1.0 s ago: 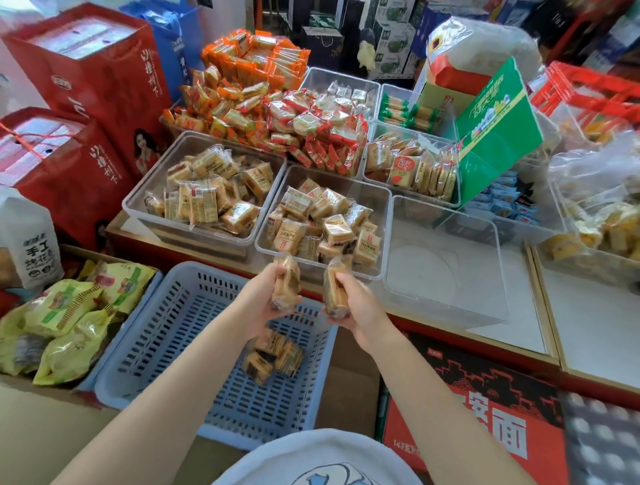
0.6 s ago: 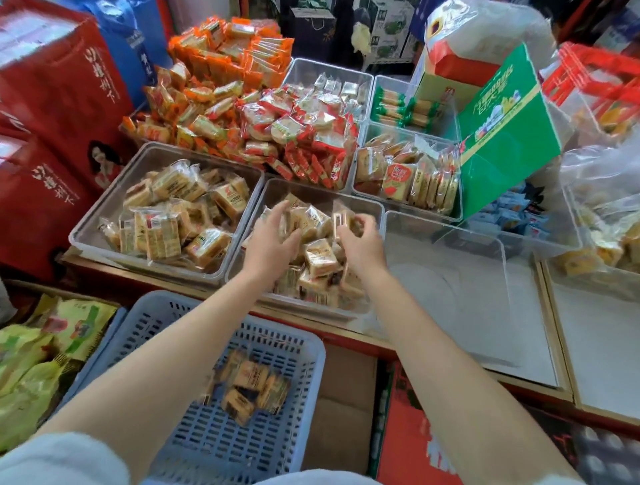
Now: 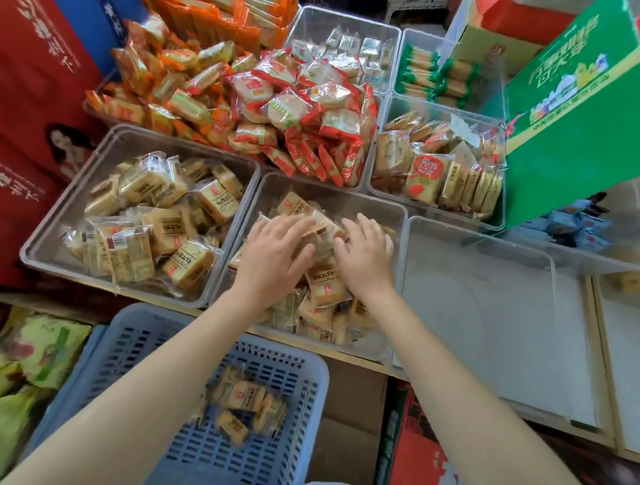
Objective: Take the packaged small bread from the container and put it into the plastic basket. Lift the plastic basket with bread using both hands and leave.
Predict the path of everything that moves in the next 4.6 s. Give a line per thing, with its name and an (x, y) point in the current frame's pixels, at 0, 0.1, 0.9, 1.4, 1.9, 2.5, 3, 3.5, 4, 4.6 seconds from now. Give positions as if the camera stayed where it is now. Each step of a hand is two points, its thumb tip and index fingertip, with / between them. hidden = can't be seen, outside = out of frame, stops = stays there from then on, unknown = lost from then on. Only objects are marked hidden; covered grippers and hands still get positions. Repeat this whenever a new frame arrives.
blue plastic basket: (195, 410) (195, 410) (195, 410) (212, 417) (199, 445) outside outside outside outside outside
packaged small bread: (314, 238) (308, 249) (298, 255) (298, 255) (298, 255) (298, 255) hidden hidden hidden hidden
left hand: (313, 245)/(312, 218) (307, 262)/(303, 228) (203, 399)/(207, 395) (165, 482)/outside outside outside outside outside outside outside
right hand: (340, 236)/(345, 220) (326, 255)/(331, 233) (249, 376)/(255, 387) (216, 378)/(242, 336) (212, 404)/(250, 375) outside outside outside outside outside

